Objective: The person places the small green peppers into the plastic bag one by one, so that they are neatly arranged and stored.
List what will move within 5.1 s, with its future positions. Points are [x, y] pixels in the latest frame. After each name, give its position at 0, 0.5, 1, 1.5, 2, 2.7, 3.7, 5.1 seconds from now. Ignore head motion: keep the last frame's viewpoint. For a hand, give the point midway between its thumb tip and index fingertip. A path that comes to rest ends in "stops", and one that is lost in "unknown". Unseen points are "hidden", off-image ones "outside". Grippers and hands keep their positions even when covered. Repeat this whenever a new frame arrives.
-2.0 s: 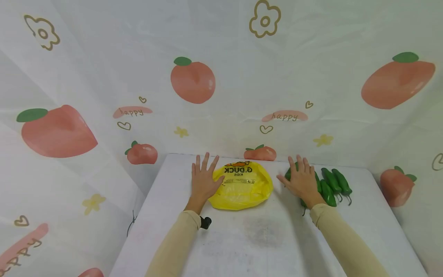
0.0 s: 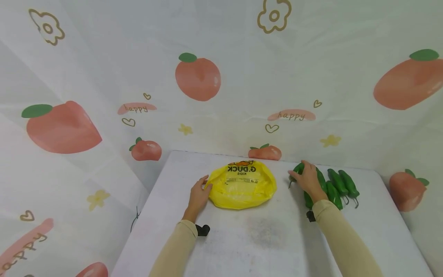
small green pepper: [298, 171] [295, 170] [294, 170] [290, 171] [289, 171] [290, 173] [279, 172] [253, 174]
right hand: [296, 167] [295, 169] [292, 171] [291, 171] [289, 170] [290, 170] [277, 169] [250, 171]

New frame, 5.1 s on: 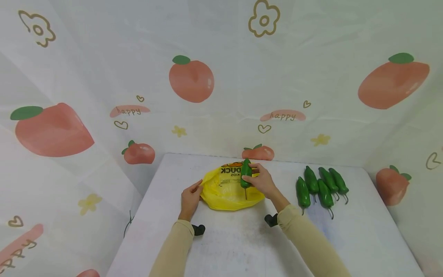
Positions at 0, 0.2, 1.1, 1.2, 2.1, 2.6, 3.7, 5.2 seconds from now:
small green pepper: [246, 174] [243, 175] [230, 178] [230, 179] [227, 183] stops
right hand: [244, 171] [240, 172] [229, 176] [228, 177] [225, 182] [224, 182] [227, 177] [245, 177]

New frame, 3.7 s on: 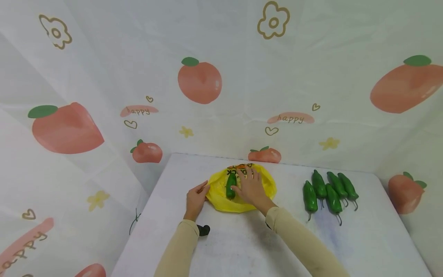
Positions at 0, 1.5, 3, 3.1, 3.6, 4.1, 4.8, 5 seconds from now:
right hand: [233, 179] [251, 179] [284, 188] [286, 189] [296, 190] [304, 190] stops

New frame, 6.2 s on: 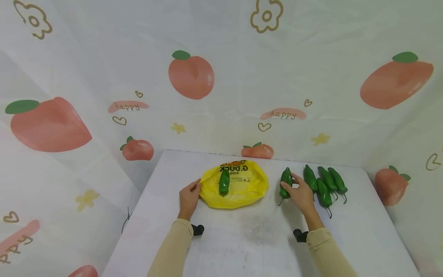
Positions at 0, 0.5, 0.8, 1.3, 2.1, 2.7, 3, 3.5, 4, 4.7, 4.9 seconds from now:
small green pepper: [285, 183] [278, 179] [272, 176] [265, 174] [251, 174] [244, 174] [240, 176] [235, 179] [233, 180] stops
right hand: [286, 179] [278, 173] [272, 171] [264, 169] [250, 170] [243, 170] [240, 171] [235, 174] [231, 176] [230, 179] [230, 180]

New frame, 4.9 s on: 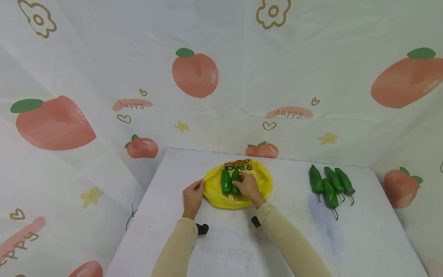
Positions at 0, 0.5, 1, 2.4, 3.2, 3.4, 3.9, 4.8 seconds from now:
right hand: [234, 179] [233, 180] [234, 176] [247, 173] [259, 170] [264, 169] unknown

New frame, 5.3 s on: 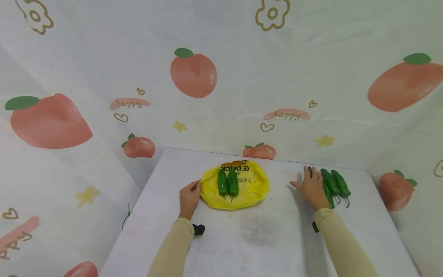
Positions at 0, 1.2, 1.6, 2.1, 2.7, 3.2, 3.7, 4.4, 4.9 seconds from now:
small green pepper: [311, 179] [305, 187] [301, 189] [296, 188] [288, 183] [283, 179] [275, 177] [264, 174] [257, 173]
right hand: [299, 175] [301, 180] [297, 180] [294, 178] [290, 172] [285, 168] [277, 165] [266, 163] [259, 162]

